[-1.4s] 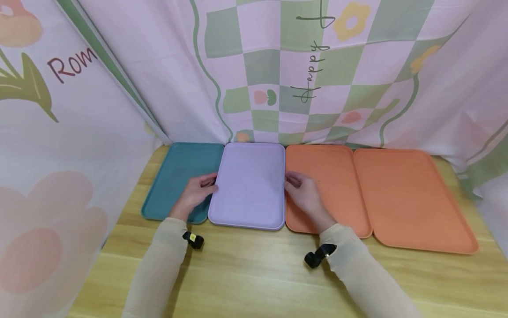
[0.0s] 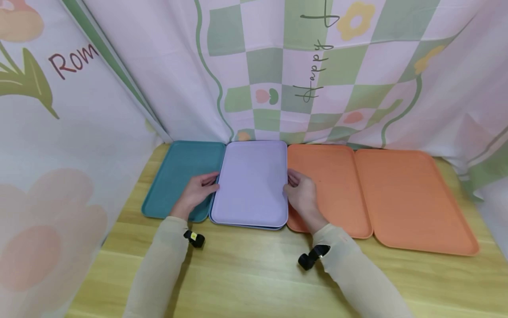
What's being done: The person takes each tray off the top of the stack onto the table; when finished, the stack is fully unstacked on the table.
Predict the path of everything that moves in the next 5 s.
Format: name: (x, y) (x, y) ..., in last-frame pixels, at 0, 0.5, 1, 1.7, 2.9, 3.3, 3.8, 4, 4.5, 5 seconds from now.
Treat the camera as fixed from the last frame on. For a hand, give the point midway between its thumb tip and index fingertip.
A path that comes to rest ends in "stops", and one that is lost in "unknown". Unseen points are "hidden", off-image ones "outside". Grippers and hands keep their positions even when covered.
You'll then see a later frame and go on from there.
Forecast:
lavender plastic tray: (252, 181) (262, 182) (270, 181) (289, 180) (298, 201) (298, 212) (297, 232) (296, 240) (294, 257) (291, 265)
right hand: (299, 178) (308, 179) (315, 180) (334, 175) (340, 177) (336, 183) (329, 194) (325, 200) (317, 214) (310, 221)

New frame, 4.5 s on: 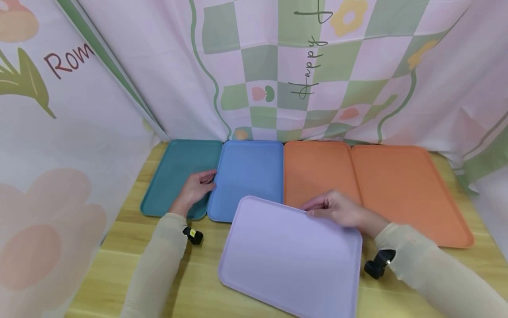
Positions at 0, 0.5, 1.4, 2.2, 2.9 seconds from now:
lavender plastic tray: (291, 256) (288, 264) (287, 270) (289, 276) hidden
right hand: (314, 212) (307, 220) (304, 228) (302, 227) unknown

